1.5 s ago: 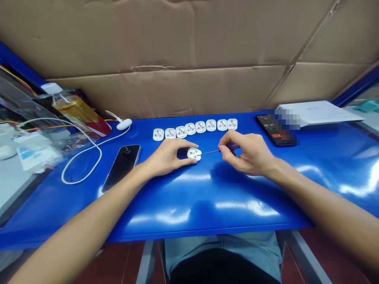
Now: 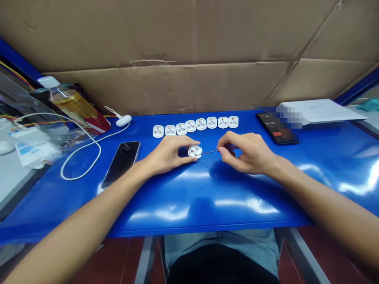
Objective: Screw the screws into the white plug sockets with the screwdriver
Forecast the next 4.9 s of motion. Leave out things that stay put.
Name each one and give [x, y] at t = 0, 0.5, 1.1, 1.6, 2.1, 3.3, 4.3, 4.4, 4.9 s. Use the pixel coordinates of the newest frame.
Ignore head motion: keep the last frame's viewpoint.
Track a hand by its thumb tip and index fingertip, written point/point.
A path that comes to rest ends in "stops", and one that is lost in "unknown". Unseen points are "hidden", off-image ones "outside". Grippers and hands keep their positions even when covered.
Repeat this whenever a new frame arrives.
right hand: [221, 150]/[222, 152] [219, 150]/[218, 151] [219, 150]/[216, 150] [220, 154]/[213, 150] [219, 151]/[214, 147] [218, 152]/[215, 150] [219, 153]/[217, 149] [218, 152]/[217, 150] [217, 151]/[215, 147]

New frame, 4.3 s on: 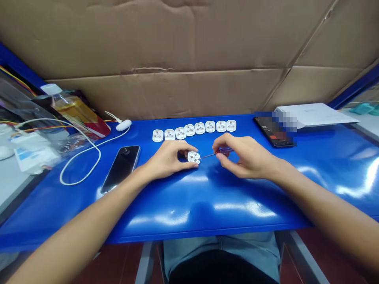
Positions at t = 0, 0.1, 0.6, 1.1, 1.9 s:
right hand: [217, 157]/[215, 153] [217, 156]/[216, 154] [215, 155]/[214, 151] [215, 154]/[214, 150] [211, 151]/[213, 153]

